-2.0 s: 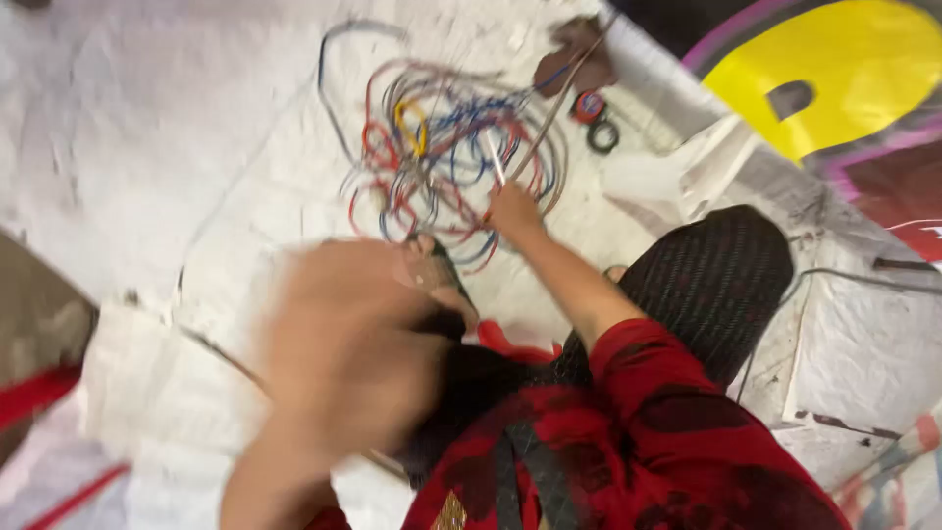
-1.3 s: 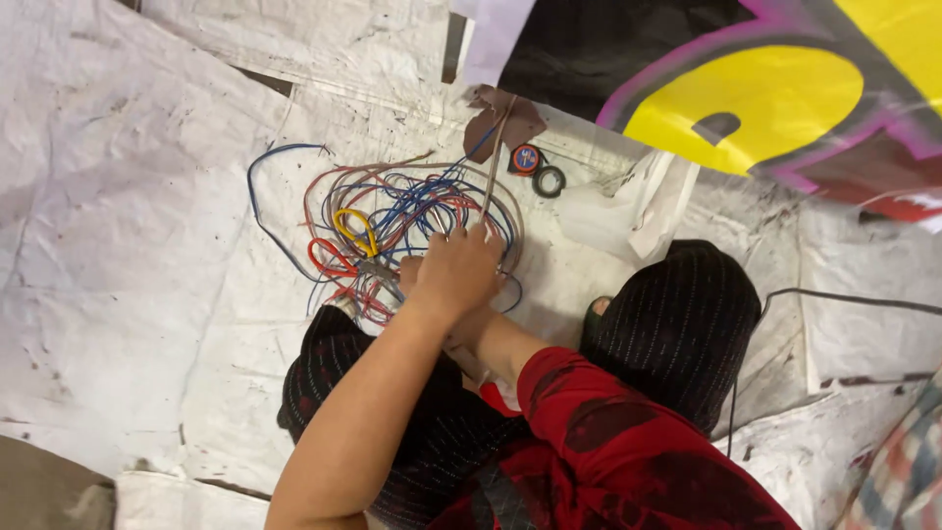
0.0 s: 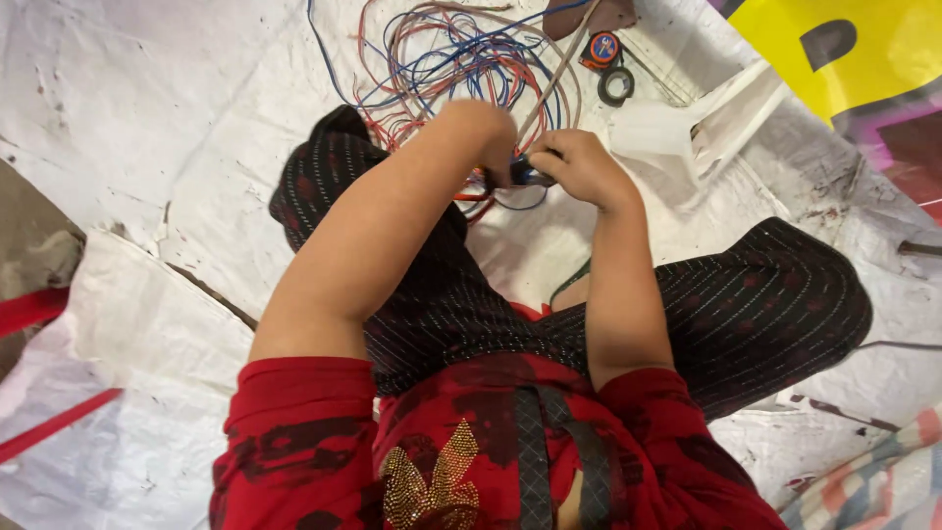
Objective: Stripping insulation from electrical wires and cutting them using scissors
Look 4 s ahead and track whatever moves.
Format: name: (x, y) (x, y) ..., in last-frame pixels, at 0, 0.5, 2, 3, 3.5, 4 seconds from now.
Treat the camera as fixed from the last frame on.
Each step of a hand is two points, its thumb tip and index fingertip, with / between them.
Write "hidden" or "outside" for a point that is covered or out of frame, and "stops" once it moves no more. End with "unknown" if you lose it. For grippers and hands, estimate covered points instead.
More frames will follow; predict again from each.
scissors with red and yellow handles: (402, 73) (378, 98) (561, 108) (548, 96) stops
printed vinyl banner: (846, 66) (846, 66) (856, 37) (814, 65) stops
screwdriver with orange and blue handle: (521, 172) (511, 145) (522, 130) stops
tangle of red and blue wires: (459, 74) (484, 95) stops
left hand: (500, 192)/(485, 162) (454, 71)/(445, 77) outside (555, 28)/(549, 21) (550, 31)/(544, 26) (545, 27)/(543, 24)
right hand: (537, 162)/(535, 163) (527, 170)/(531, 162) (533, 131)/(540, 100) (527, 121)/(526, 70) (526, 112)/(525, 75) (537, 106)/(525, 83)

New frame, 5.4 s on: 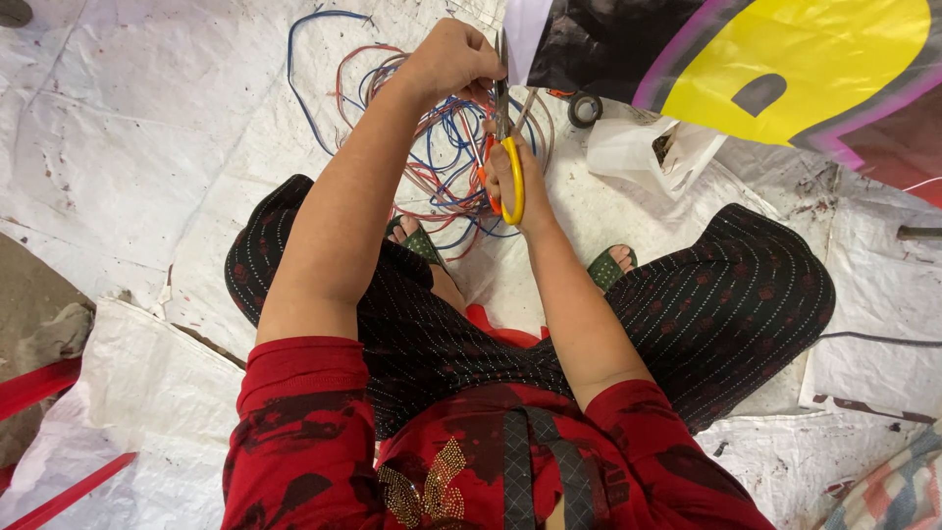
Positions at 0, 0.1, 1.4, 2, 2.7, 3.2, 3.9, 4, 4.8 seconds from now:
scissors with red and yellow handles: (503, 138) (503, 138) (506, 136) (518, 124) stops
left hand: (500, 75)/(493, 76) (500, 74)/(493, 75) (498, 79)/(489, 80) (495, 92)/(495, 90) (491, 94)/(490, 92) (506, 76)/(493, 80) (498, 83)/(493, 83) (500, 83)/(495, 83) (498, 90)/(499, 87)
right hand: (494, 142)/(484, 126) (496, 143)/(484, 126) (505, 143)/(486, 128) (517, 136)/(501, 110) (511, 137)/(495, 116) (501, 137)/(495, 115) (516, 145)/(497, 154) (516, 144)/(493, 111) (509, 135)/(495, 112)

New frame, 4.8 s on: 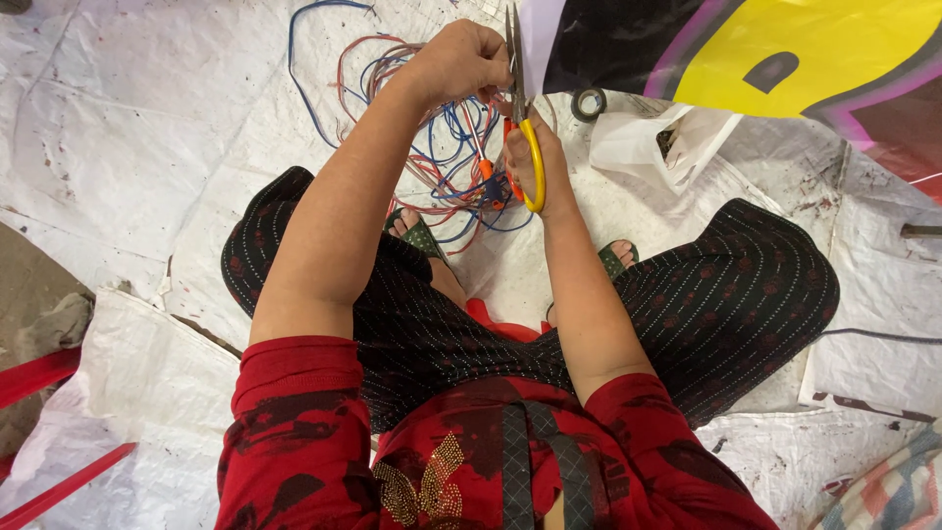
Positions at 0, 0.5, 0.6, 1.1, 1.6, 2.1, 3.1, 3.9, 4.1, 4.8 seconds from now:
scissors with red and yellow handles: (521, 119) (522, 119) (522, 119) (528, 116) (513, 130) (515, 127) (515, 124) (561, 137) (567, 142) (528, 168)
printed vinyl banner: (773, 62) (772, 62) (771, 62) (822, 66) (822, 66) (822, 66) (822, 66) (822, 66) (822, 66) (833, 74)
left hand: (503, 85)/(504, 81) (505, 91)/(504, 89) (503, 92)/(501, 91) (498, 88)/(500, 85) (487, 78)/(484, 75) (490, 66)/(485, 62) (496, 71)/(496, 75) (476, 53)/(475, 31) (485, 27)/(480, 19) outside
right hand: (513, 131)/(500, 107) (513, 134)/(505, 102) (514, 133)/(502, 107) (512, 130)/(509, 99) (491, 147)/(497, 117) (490, 146)/(501, 112) (494, 141)/(513, 114) (581, 117)/(550, 120) (583, 127)/(551, 129) (510, 171)/(510, 156)

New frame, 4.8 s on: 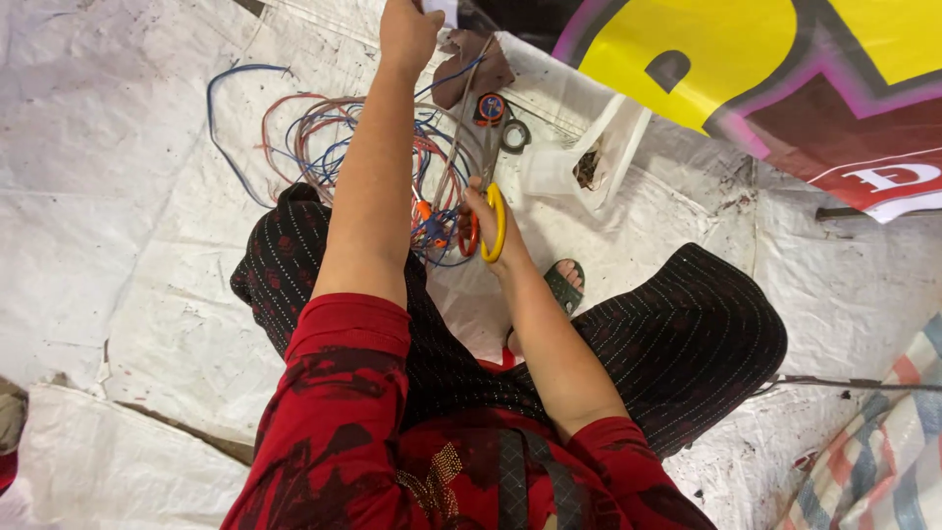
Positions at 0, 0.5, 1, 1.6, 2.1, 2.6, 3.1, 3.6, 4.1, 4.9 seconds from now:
scissors with red and yellow handles: (486, 188) (469, 173) (509, 149) (505, 171) (519, 170) (470, 193) (504, 179) (492, 217) (490, 203) (505, 212)
printed vinyl banner: (721, 71) (700, 94) (703, 159) (711, 153) (705, 158) (680, 107) (676, 139) (668, 174) (659, 163) (652, 174)
left hand: (439, 18)/(429, 7) (437, 41)/(435, 33) (448, 102)/(439, 102) (490, 118)/(503, 76) (485, 129)/(493, 118) (463, 128)/(463, 129) (464, 117)/(465, 107) (433, 101)/(435, 92) (435, 119)/(432, 106) (436, 117)/(425, 96)
right hand: (469, 194)/(467, 180) (467, 187)/(447, 154) (481, 169)/(514, 127) (486, 195)/(476, 165) (516, 182)/(490, 149) (496, 186)/(459, 215) (534, 182)/(476, 172) (489, 229)/(469, 215) (487, 213)/(469, 194) (503, 230)/(481, 198)

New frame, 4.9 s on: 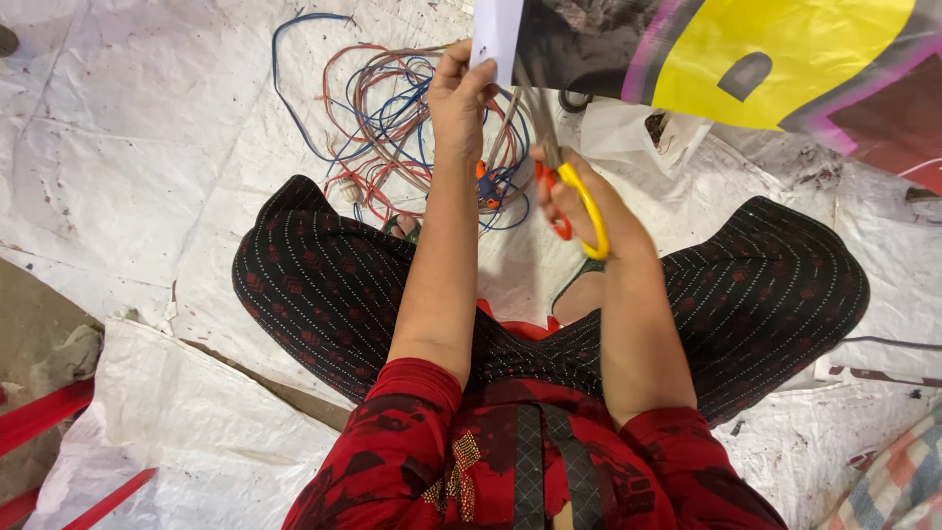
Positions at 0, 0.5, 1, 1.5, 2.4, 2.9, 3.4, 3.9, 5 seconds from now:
scissors with red and yellow handles: (556, 166) (542, 161) (574, 152) (576, 150) (575, 152) (575, 151) (572, 152) (575, 150) (541, 168)
printed vinyl banner: (743, 68) (778, 55) (791, 48) (786, 50) (792, 49) (796, 44) (798, 44) (793, 46) (772, 46)
left hand: (489, 68)/(480, 46) (535, 88)/(533, 60) (567, 105)/(573, 86) (565, 107)/(570, 86) (564, 114)/(563, 105) (562, 123)/(556, 118) (560, 129)/(550, 126) (560, 136)/(552, 129) (520, 110)/(524, 92)
right hand: (553, 183)/(531, 153) (586, 177)/(510, 161) (634, 171)/(541, 146) (637, 172)/(541, 155) (642, 180)/(540, 152) (635, 181)/(542, 155) (620, 185)/(540, 142) (613, 186)/(547, 140) (555, 198)/(506, 155)

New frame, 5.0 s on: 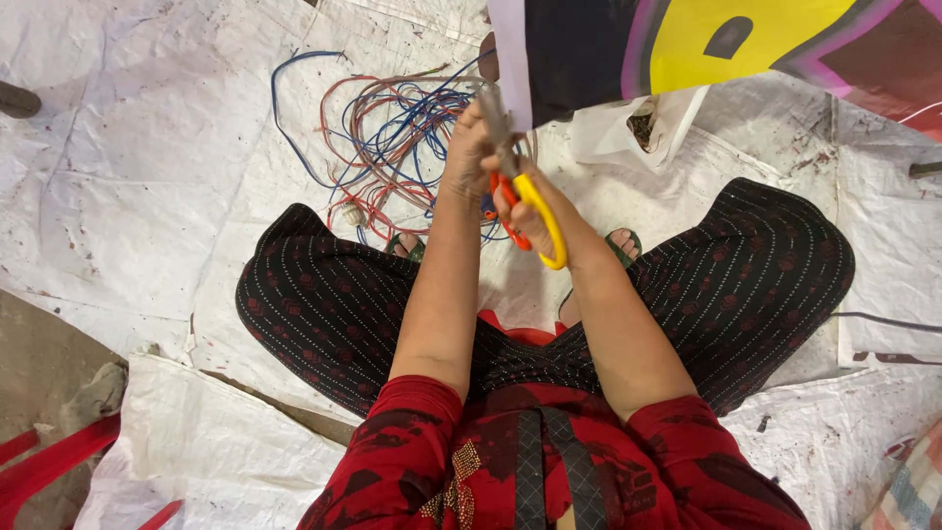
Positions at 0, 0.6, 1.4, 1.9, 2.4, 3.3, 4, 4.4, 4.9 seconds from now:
scissors with red and yellow handles: (514, 177) (514, 169) (520, 163) (525, 160) (523, 163) (524, 156) (528, 156) (533, 156) (523, 156)
printed vinyl banner: (733, 40) (726, 44) (719, 52) stops
left hand: (497, 122)/(499, 104) (496, 122)/(489, 117) (503, 129)/(497, 125) (514, 138)/(508, 132) (504, 129)/(497, 126) (515, 142)/(510, 136) (518, 140)/(511, 138) (518, 148)/(515, 139) (511, 142)/(507, 134)
right hand: (526, 205)/(482, 166) (512, 178)/(495, 171) (495, 188)/(505, 158) (495, 184)/(516, 140) (505, 182)/(507, 144) (545, 178)/(506, 145) (520, 182)/(513, 142) (522, 185)/(516, 137) (549, 187)/(507, 145)

